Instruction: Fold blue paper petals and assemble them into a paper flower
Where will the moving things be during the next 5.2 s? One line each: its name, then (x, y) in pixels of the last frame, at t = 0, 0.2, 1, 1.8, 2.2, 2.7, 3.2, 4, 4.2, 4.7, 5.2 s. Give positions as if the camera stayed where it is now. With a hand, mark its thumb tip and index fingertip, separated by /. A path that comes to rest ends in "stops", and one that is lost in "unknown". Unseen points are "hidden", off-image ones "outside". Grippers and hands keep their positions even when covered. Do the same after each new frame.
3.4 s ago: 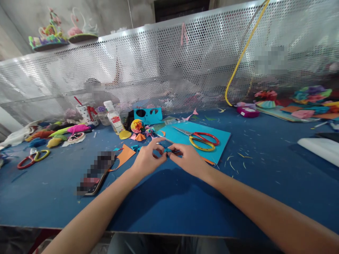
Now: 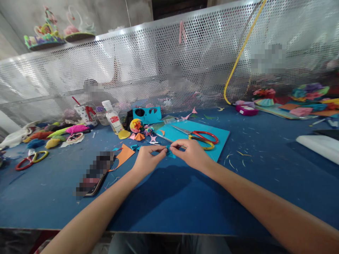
blue folded paper flower: (169, 152) (169, 152) (167, 153) (166, 153) (169, 150) (168, 149) (166, 148) (165, 144) stops
left hand: (166, 150)/(169, 153) (167, 150)/(169, 154) (168, 154)/(166, 154) (167, 154)/(165, 155) (170, 154)/(164, 153) (168, 153)/(163, 153) (167, 152)/(164, 152) (162, 145)/(159, 143) stops
right hand: (172, 148)/(171, 152) (172, 149)/(170, 153) (170, 151)/(168, 154) (168, 153)/(168, 156) (179, 137)/(175, 140) (175, 138)/(171, 141) (167, 153)/(164, 147) (174, 151)/(171, 145) (172, 150)/(167, 143) (170, 148)/(167, 146) (170, 153)/(163, 148)

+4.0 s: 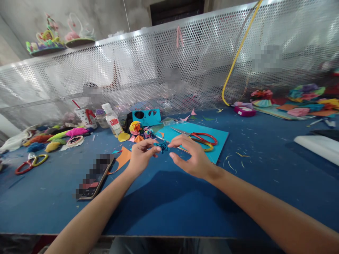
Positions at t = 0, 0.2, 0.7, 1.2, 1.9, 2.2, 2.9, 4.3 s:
left hand: (161, 147)/(158, 145) (161, 148)/(158, 145) (161, 146)/(158, 146) (161, 146)/(159, 146) (164, 151)/(161, 147) (163, 150)/(160, 148) (163, 151)/(162, 151) (163, 153)/(161, 145)
right hand: (173, 153)/(169, 148) (170, 152)/(166, 145) (169, 151)/(166, 148) (169, 155)/(162, 151) (170, 152)/(168, 151) (164, 156)/(168, 156) (169, 152)/(166, 154) (169, 148)/(164, 144)

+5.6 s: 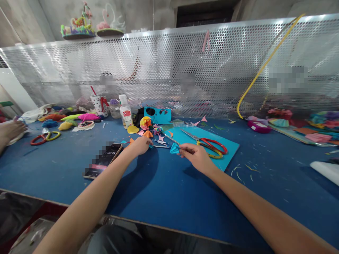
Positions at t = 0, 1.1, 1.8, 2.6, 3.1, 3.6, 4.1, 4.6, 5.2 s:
blue folded paper flower: (174, 149) (180, 149) (179, 152) (181, 155) (181, 153) (181, 154) (183, 154) (184, 157) (184, 160)
small blue paper petal: (150, 146) (161, 161) (172, 154) hidden hidden hidden hidden hidden hidden
left hand: (154, 144)/(153, 141) (164, 154)/(170, 156) (171, 153)/(171, 151) (177, 150)/(174, 151) (177, 148)/(171, 155) (178, 149)/(171, 156) (180, 150)/(175, 158) (182, 152)/(176, 160) (178, 156)/(178, 162)
right hand: (179, 150)/(176, 150) (183, 148)/(183, 148) (181, 151)/(182, 151) (184, 149)/(185, 150) (186, 149)/(186, 151) (184, 149)/(181, 148) (183, 146)/(181, 149) (183, 150)/(184, 154) (182, 153)/(182, 153)

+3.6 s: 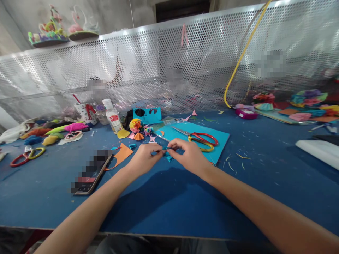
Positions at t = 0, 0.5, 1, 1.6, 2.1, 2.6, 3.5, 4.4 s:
blue folded paper flower: (168, 155) (169, 156) (170, 159) (171, 162) (171, 162) (168, 156) (166, 156) (169, 162)
left hand: (163, 150)/(158, 159) (165, 151)/(162, 160) (168, 153)/(163, 163) (165, 158)/(166, 164) (167, 160)/(168, 164) (166, 151)/(165, 161) (167, 155)/(162, 157) (175, 170)/(168, 164)
right hand: (169, 150)/(167, 150) (167, 147)/(167, 151) (169, 151)/(170, 155) (168, 154)/(168, 154) (165, 152)/(166, 155) (169, 149)/(169, 154) (166, 152)/(167, 157) (171, 162)/(173, 165)

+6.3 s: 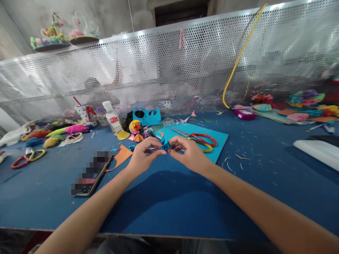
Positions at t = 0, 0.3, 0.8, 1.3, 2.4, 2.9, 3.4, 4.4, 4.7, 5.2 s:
blue folded paper flower: (165, 145) (165, 146) (165, 145) (164, 142) (164, 141) (164, 142) (163, 143) (167, 158) (167, 159) (167, 153)
left hand: (166, 151)/(161, 148) (165, 150)/(163, 152) (161, 147)/(166, 149) (162, 146)/(155, 145) (164, 148)/(158, 142) (163, 148)/(159, 144) (161, 146)/(160, 147) (163, 154)/(168, 160) (165, 155)/(168, 161) (163, 150)/(166, 153)
right hand: (169, 151)/(169, 147) (169, 151)/(168, 148) (168, 149)/(170, 150) (168, 146)/(172, 150) (167, 148)/(169, 148) (168, 148)/(168, 148) (166, 150)/(167, 151) (168, 152)/(170, 157) (169, 152)/(170, 158) (170, 148)/(169, 150)

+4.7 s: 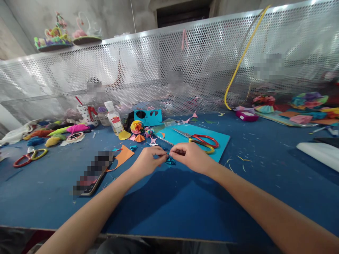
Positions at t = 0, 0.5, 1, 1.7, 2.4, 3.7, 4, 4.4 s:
blue folded paper flower: (169, 159) (169, 154) (166, 150) (169, 158) (167, 154) (166, 144) stops
left hand: (167, 156)/(170, 161) (165, 151)/(169, 154) (163, 148)/(166, 150) (167, 155)/(169, 156) (169, 158)/(166, 160) (166, 150)/(160, 151) (164, 150)/(160, 149) (163, 149)/(164, 143)
right hand: (171, 153)/(172, 159) (173, 149)/(171, 150) (171, 150)/(168, 146) (171, 151)/(172, 156) (169, 156)/(168, 159) (171, 144)/(166, 145) (167, 152)/(164, 146) (167, 148)/(165, 144)

